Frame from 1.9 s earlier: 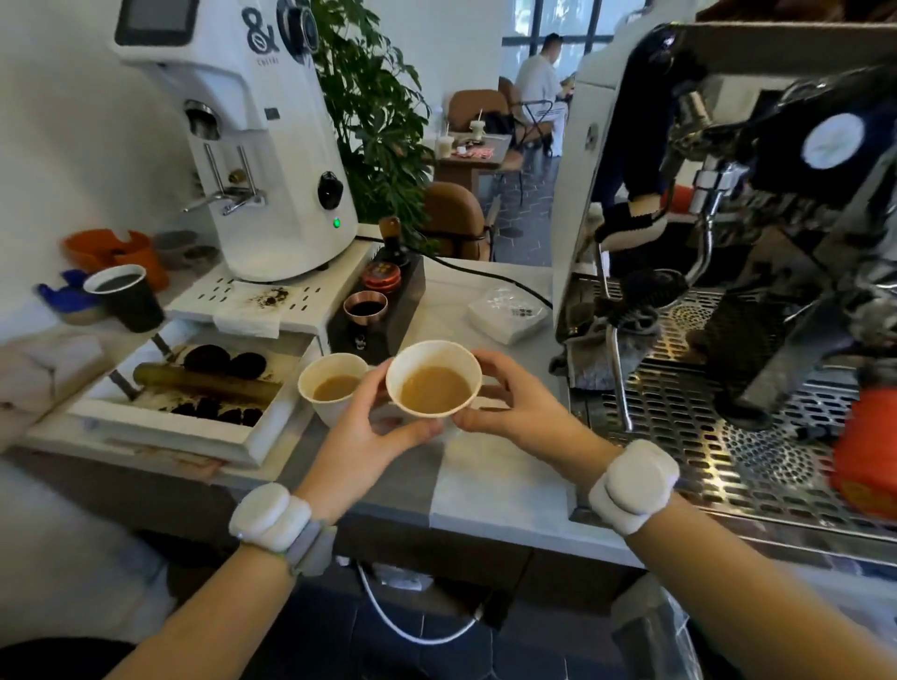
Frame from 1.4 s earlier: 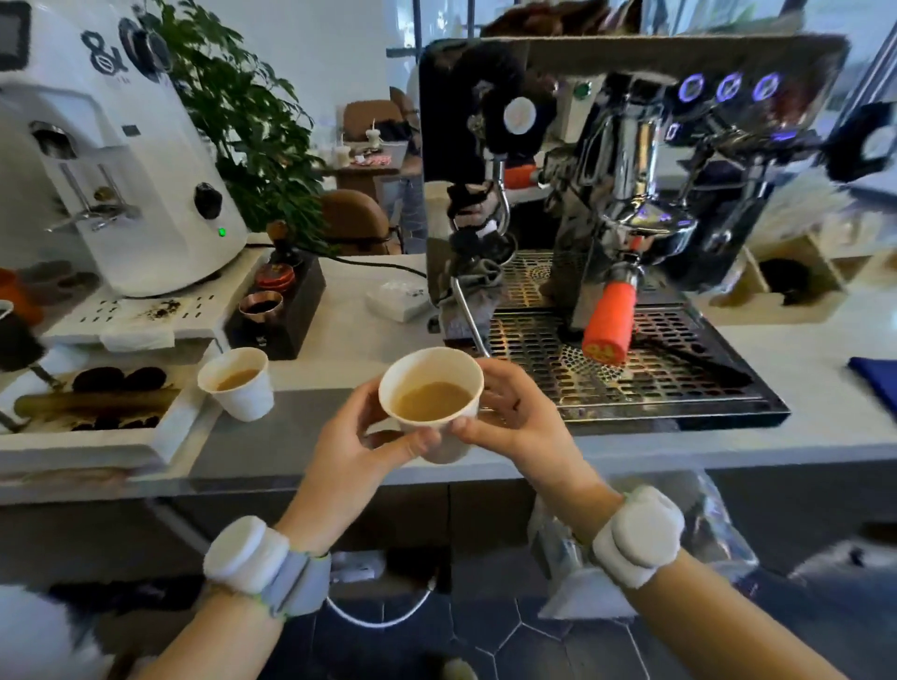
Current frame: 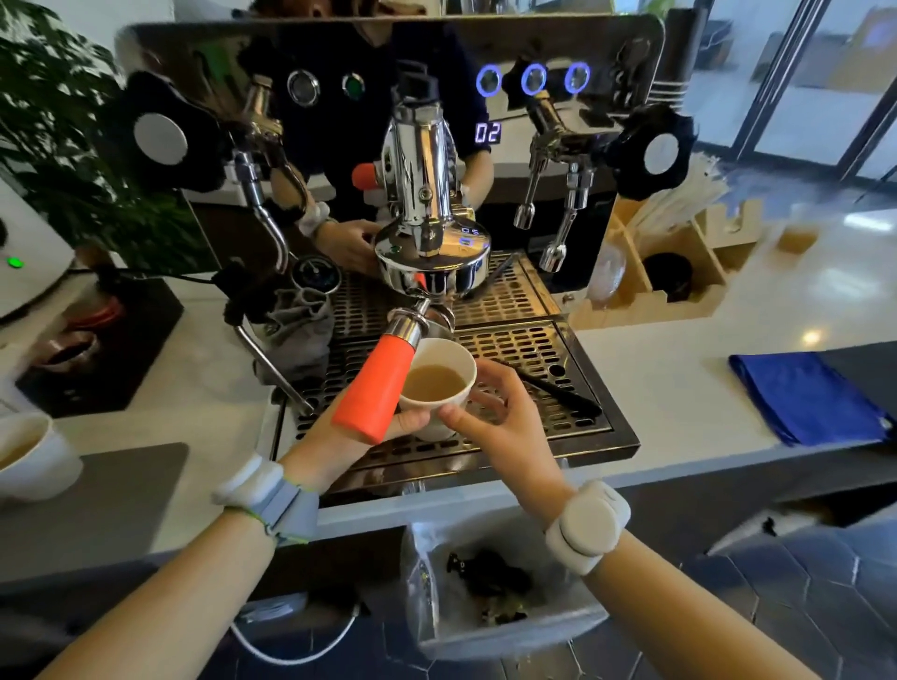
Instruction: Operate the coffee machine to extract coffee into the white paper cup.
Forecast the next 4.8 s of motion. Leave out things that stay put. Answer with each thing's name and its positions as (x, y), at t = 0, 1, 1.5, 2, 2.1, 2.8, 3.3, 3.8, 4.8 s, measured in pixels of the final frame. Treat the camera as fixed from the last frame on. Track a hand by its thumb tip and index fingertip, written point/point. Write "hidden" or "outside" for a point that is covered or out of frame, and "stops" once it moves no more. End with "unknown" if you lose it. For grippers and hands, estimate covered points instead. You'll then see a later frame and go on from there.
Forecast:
left hand: (435, 416)/(432, 364) (316, 195)/(335, 148) outside (300, 34)/(321, 17) (306, 37)/(325, 19) (302, 6)/(313, 63) outside/(319, 61) (309, 8)/(322, 97) (305, 9)/(310, 105)
right hand: (438, 411)/(464, 366) (519, 247)/(549, 169) outside (600, 62)/(619, 4) (595, 71)/(615, 7) (594, 53)/(605, 1) (585, 51)/outside (595, 47)/(600, 5) (585, 57)/(592, 4)

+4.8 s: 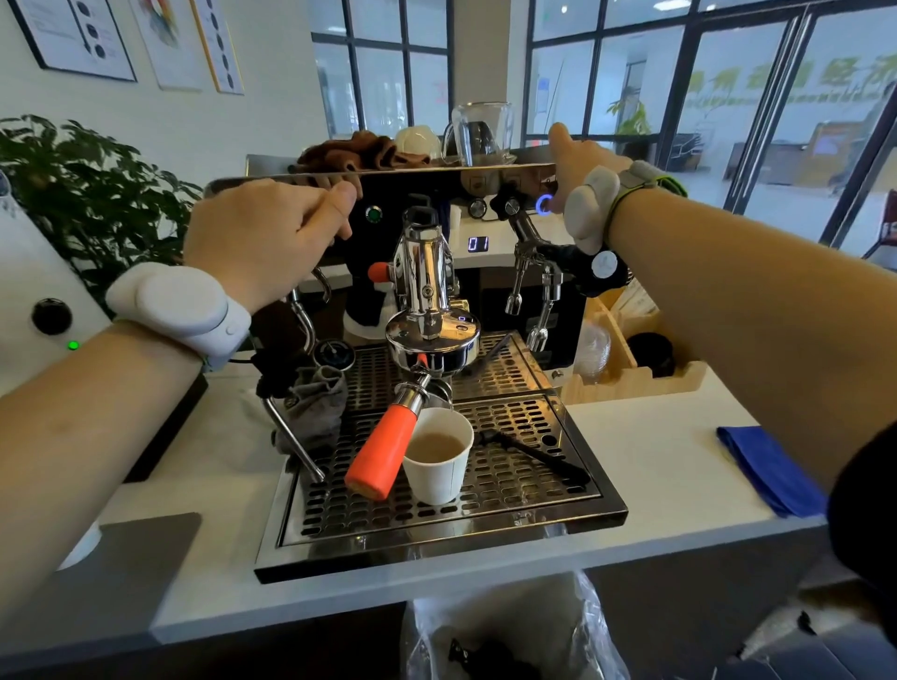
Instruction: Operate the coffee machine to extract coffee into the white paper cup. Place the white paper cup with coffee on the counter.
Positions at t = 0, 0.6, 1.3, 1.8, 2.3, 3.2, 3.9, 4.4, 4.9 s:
white paper cup with coffee: (437, 454) (437, 454) (437, 454) (437, 454) (437, 454) (437, 454) (436, 449) (434, 448) (449, 472)
left hand: (346, 179)/(343, 232) (346, 176)/(343, 229) (350, 177)/(346, 228) (355, 188)/(336, 231) (374, 190)/(369, 161) (355, 401)/(353, 376) (428, 495)/(420, 431) (422, 487)/(420, 433) (441, 524)/(439, 451)
right hand: (551, 188)/(553, 153) (557, 182)/(554, 153) (555, 180)/(558, 147) (526, 177)/(544, 144) (454, 123)/(476, 96) (483, 359)/(499, 304) (442, 488)/(449, 424) (433, 487)/(448, 424) (445, 508)/(465, 440)

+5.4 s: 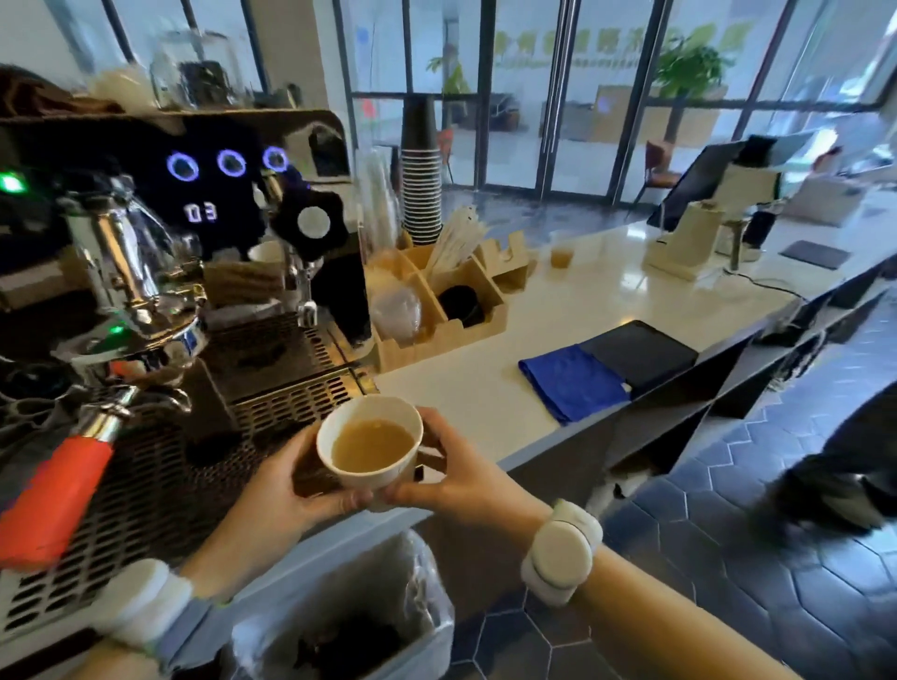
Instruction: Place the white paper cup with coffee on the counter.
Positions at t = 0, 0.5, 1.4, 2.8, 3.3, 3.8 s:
white paper cup with coffee: (370, 449) (570, 367) (616, 264) (574, 264) (588, 252) (588, 252)
left hand: (372, 506)/(355, 423) (560, 406)/(539, 355) (611, 290)/(594, 266) (573, 292)/(553, 274) (582, 280)/(543, 269) (582, 258)/(544, 241)
right hand: (384, 492)/(395, 412) (563, 399)/(570, 346) (615, 294)/(620, 262) (575, 290)/(566, 267) (595, 263)/(576, 246) (594, 249)/(573, 222)

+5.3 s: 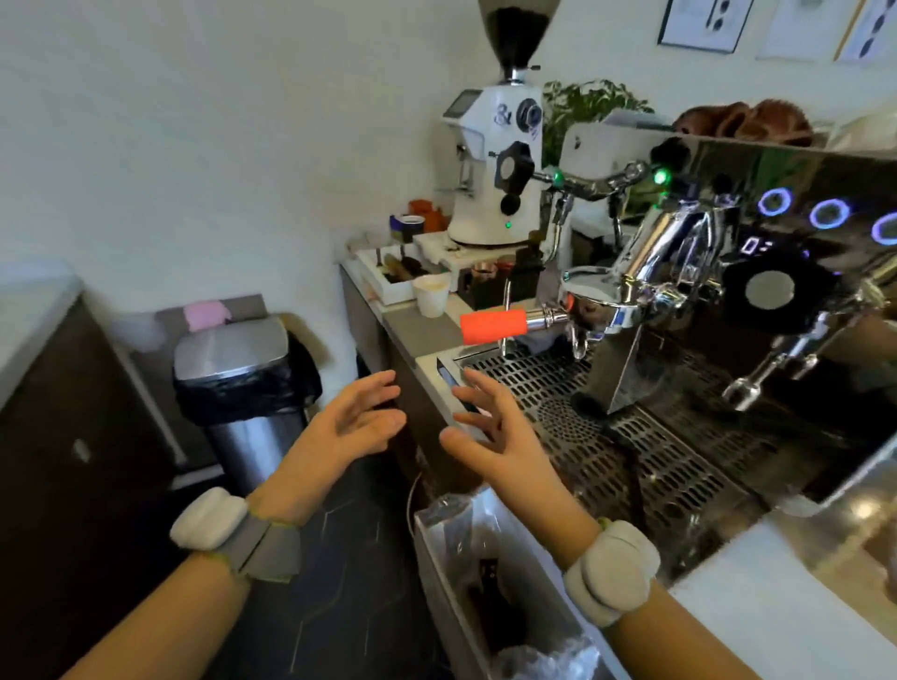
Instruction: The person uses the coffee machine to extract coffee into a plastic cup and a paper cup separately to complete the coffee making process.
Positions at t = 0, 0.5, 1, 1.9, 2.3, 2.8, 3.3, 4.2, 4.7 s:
white paper cup with coffee: (432, 294) (432, 294) (432, 294) (432, 294) (433, 291) (419, 255) (389, 274) (488, 365) (534, 382)
left hand: (394, 419)/(396, 371) (370, 341)/(375, 315) (332, 298)/(344, 275) (406, 289)/(419, 273) (420, 300)/(431, 280) (399, 257)/(418, 243) (368, 280)/(397, 263) (464, 371)/(504, 348) (505, 389)/(544, 368)
right hand: (441, 431)/(461, 370) (390, 362)/(411, 321) (362, 323)/(393, 291) (420, 295)/(453, 287) (424, 301)/(447, 289) (411, 270)/(437, 257) (372, 283)/(408, 273) (474, 384)/(520, 375) (519, 396)/(571, 388)

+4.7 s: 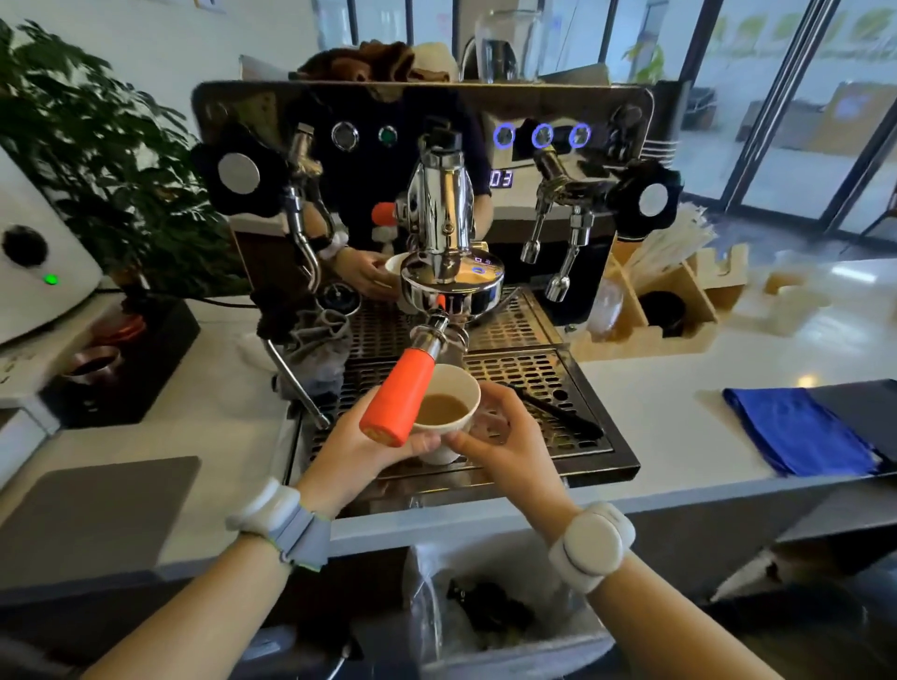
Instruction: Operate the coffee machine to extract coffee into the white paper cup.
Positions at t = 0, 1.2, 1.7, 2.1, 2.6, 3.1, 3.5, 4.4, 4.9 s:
left hand: (441, 444)/(425, 391) (382, 380)/(387, 337) (375, 158)/(387, 99) (350, 49)/(368, 1) (349, 97)/(363, 86) (341, 90)/(348, 84) (339, 96)/(346, 87) (341, 95)/(349, 89) (342, 95)/(351, 93)
right hand: (445, 436)/(467, 384) (498, 373)/(515, 333) (522, 192)/(544, 128) (556, 47)/(566, 3) (582, 118)/(597, 71) (574, 137)/(594, 85) (578, 139)/(595, 88) (583, 122)/(594, 77) (583, 129)/(594, 82)

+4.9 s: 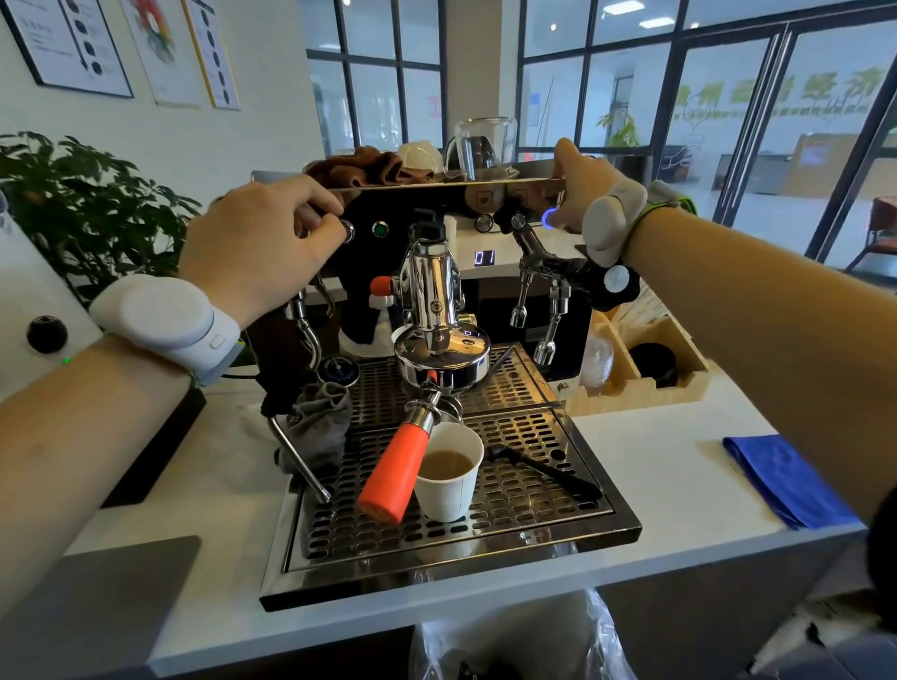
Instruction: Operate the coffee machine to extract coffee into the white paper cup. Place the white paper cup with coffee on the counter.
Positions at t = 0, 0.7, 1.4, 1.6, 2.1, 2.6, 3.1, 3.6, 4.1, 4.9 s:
white paper cup with coffee: (448, 471) (448, 471) (448, 471) (448, 471) (448, 471) (448, 471) (446, 468) (448, 463) (462, 505) (781, 528)
left hand: (338, 211)/(346, 206) (339, 212)/(346, 207) (356, 222)/(358, 206) (350, 208)/(355, 188) (383, 315)/(390, 273) (372, 463)/(373, 417) (432, 511)/(422, 435) unknown
right hand: (553, 213)/(559, 175) (551, 216)/(559, 175) (535, 201)/(543, 157) (506, 194)/(514, 149) (457, 254)/(468, 202) (488, 448)/(502, 395) (451, 509)/(457, 436) (443, 500)/(455, 432) (462, 545)/(481, 467) (777, 577)/(796, 497)

